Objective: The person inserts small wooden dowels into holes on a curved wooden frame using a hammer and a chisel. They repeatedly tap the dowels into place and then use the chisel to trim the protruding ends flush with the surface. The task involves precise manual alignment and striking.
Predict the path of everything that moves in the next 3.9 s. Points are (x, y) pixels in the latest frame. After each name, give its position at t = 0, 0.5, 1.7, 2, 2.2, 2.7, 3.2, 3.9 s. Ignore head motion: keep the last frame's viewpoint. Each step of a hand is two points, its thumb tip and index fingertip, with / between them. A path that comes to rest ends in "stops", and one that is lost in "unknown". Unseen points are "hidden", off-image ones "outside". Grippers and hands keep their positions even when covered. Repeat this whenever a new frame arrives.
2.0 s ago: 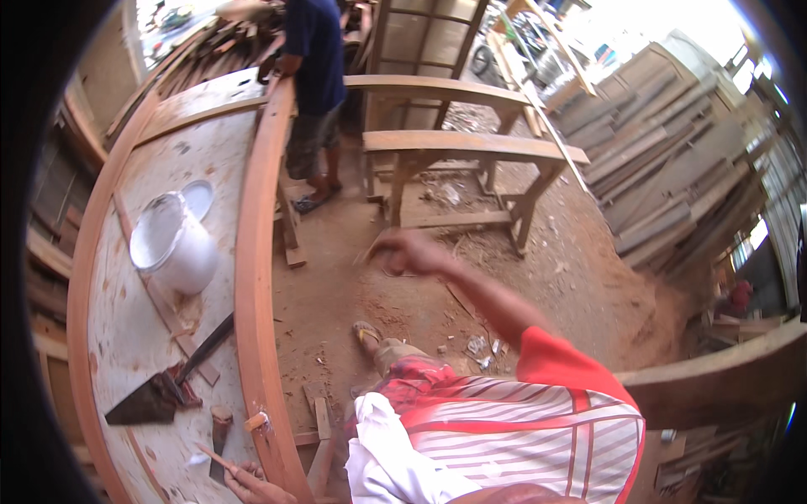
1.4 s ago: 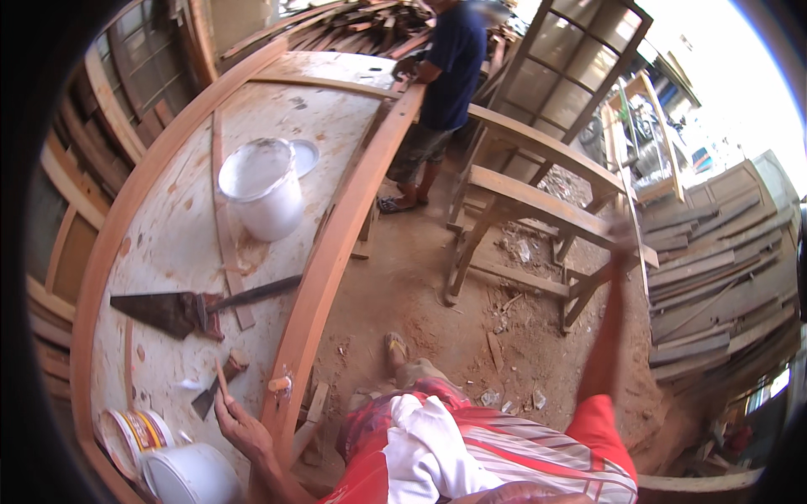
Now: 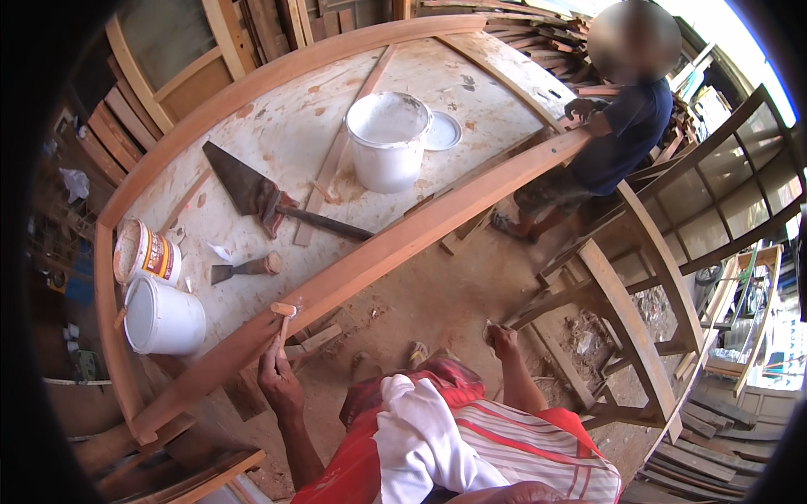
thin wooden stick with pointed tip: (284, 331) (282, 329) (279, 327) (278, 332) (283, 325) (296, 327) (308, 323) (319, 338)
left hand: (275, 353)/(272, 337) (278, 342)/(275, 328) (287, 351)/(278, 339) (289, 350)/(280, 338) (287, 343)/(282, 329) (306, 344)/(292, 333) (312, 344)/(314, 333) (325, 356)/(325, 345)

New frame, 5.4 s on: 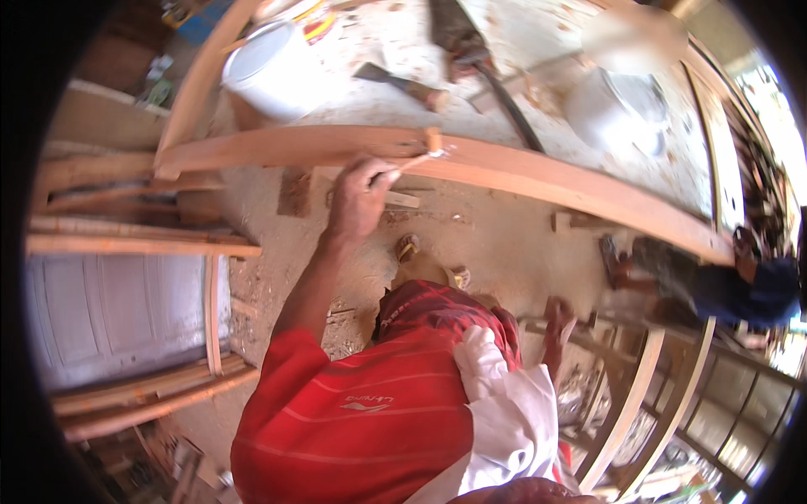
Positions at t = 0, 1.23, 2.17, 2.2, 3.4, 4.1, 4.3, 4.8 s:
thin wooden stick with pointed tip: (414, 163) (430, 190) (377, 127) (378, 123) (379, 104) (400, 121) (407, 129) (403, 127)
small wood sliver: hidden (554, 258) (495, 200) (497, 199) (460, 154) (434, 164) stops
left hand: (391, 173)/(390, 169) (414, 207)/(411, 197) (358, 140)/(361, 128) (359, 137)/(363, 125) (366, 120)/(365, 109) (371, 129)/(374, 114) (374, 136)/(375, 121) (368, 132)/(371, 114)
right hand: (570, 277)/(570, 276) (553, 268)/(555, 261) (494, 212)/(501, 208) (494, 211)/(501, 205) (471, 183)/(466, 160) (430, 191)/(434, 167) (423, 182)/(432, 160) (430, 188)/(436, 172)

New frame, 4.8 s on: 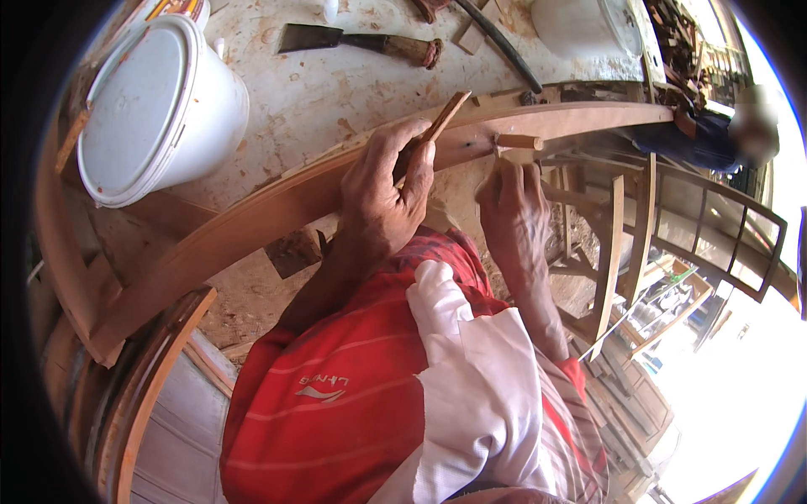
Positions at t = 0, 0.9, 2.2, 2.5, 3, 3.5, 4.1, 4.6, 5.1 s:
thin wooden stick with pointed tip: (445, 117) (358, 99) (309, 94) (276, 57) (289, 66) (344, 66) stops
small wood sliver: (498, 152) (489, 134) (509, 26) hidden hidden hidden hidden hidden hidden
hammer with long dark handle: (499, 43) (499, 43) (499, 43) (480, 34) outside outside outside stops
handsaw with reddish handle: (431, 8) (431, 8) (431, 8) (431, 8) (431, 8) outside (625, 170) (589, 227) (585, 254)
left hand: (426, 148)/(421, 122) (379, 127)/(358, 111) (340, 116)/(314, 104) (308, 83)/(281, 72) (312, 83)/(286, 74) (337, 58)/(301, 56) (460, 165)/(456, 152) (555, 253)/(545, 250) (559, 288)/(552, 266)
right hand: (496, 178)/(501, 161) (513, 116)/(495, 123) (519, 22)/(517, 12) (472, 37)/(463, 10) outside outside (619, 205)/(611, 171) (588, 238)/(575, 208) (583, 258)/(567, 232)

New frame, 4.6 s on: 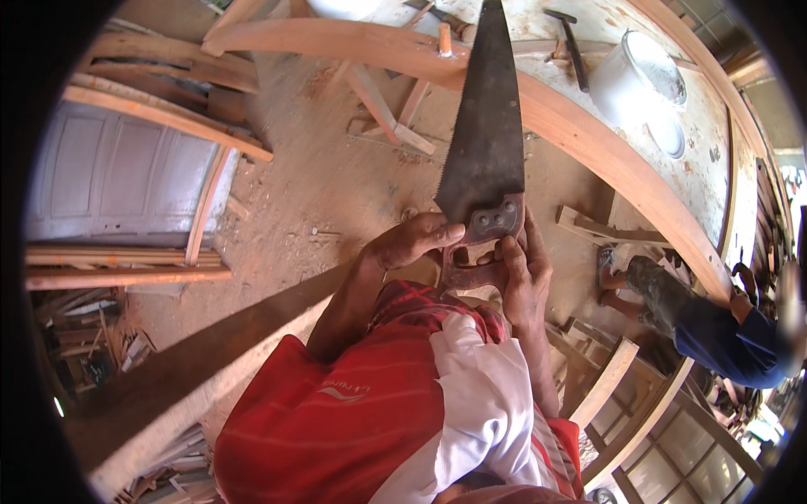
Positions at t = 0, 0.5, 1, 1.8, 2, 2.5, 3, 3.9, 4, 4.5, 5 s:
handsaw with reddish handle: (485, 151) (461, 172) (450, 167) (425, 139) (438, 133) (437, 143) (424, 180) (419, 154) (421, 166) (424, 182) (421, 187)
left hand: (457, 223)/(460, 243) (434, 279)/(452, 263) (418, 255)/(447, 257) (414, 221)/(445, 226) (430, 217)/(451, 228) (425, 233)/(441, 238) (401, 265)/(413, 276) (393, 238)/(399, 259) (397, 249)/(401, 267) (389, 267)/(408, 271) (393, 278)/(398, 293)
right hand: (510, 238)/(519, 205) (489, 267)/(493, 228) (476, 256)/(486, 219) (488, 226)/(465, 217) (510, 224)/(489, 215) (490, 243)/(487, 221) (455, 271)/(471, 238) (448, 239)/(469, 204) (450, 249)/(468, 216) (446, 269)/(467, 235) (449, 264)/(469, 235)

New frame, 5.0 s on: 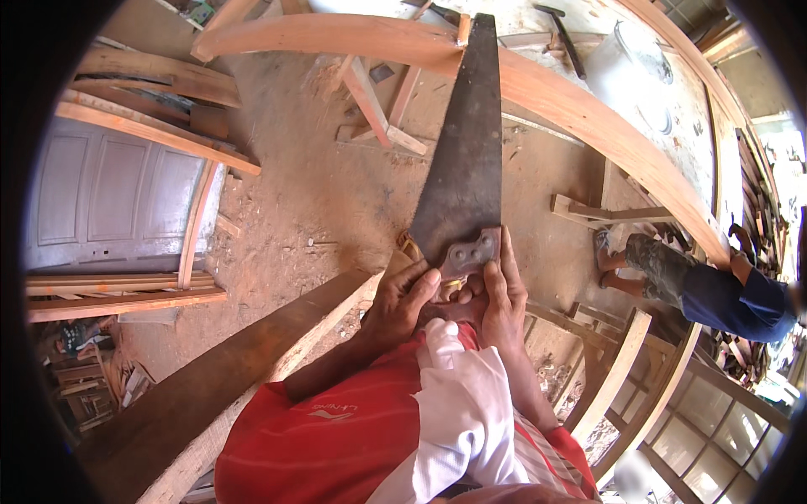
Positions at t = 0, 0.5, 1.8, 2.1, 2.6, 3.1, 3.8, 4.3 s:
handsaw with reddish handle: (465, 164) (461, 136) (480, 115) (508, 121) (615, 127) (475, 149) (461, 141) (449, 144)
left hand: (436, 262)/(439, 278) (425, 235)/(425, 258) (449, 218)/(458, 219) (420, 219)/(426, 217) (379, 246)/(381, 247) (460, 140)/(463, 138) (443, 150)/(451, 161) (439, 139)/(448, 148)
right hand: (490, 242)/(501, 215) (485, 234)/(496, 202) (509, 213)/(521, 181) (561, 221)/(560, 193) (586, 247)/(600, 203) (492, 299)/(481, 242) (449, 288)/(447, 243) (424, 267)/(423, 226)

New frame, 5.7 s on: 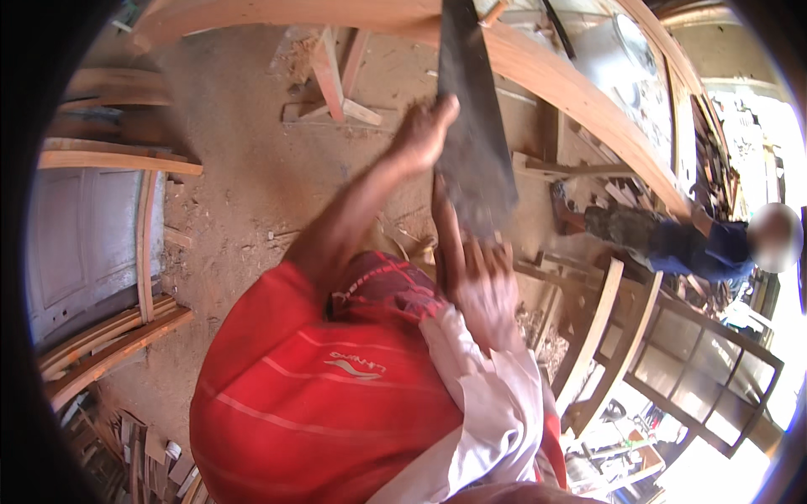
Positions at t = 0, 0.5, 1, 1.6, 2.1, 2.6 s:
handsaw with reddish handle: (474, 126) (470, 106) (478, 130) (468, 88) (476, 86) (529, 130)
short thick wooden dowel: (493, 14) (493, 14) (493, 14) (493, 14) (487, 16) outside
left hand: (455, 95)/(457, 108) (449, 80)/(457, 99) (461, 90)/(460, 100) (467, 25)/(444, 23) (499, 10)/(493, 5) outside
right hand: (450, 238)/(460, 197) (451, 231)/(457, 187) (445, 233)/(454, 191) (441, 217)/(450, 172) (447, 206)/(456, 157) (491, 246)/(513, 202)

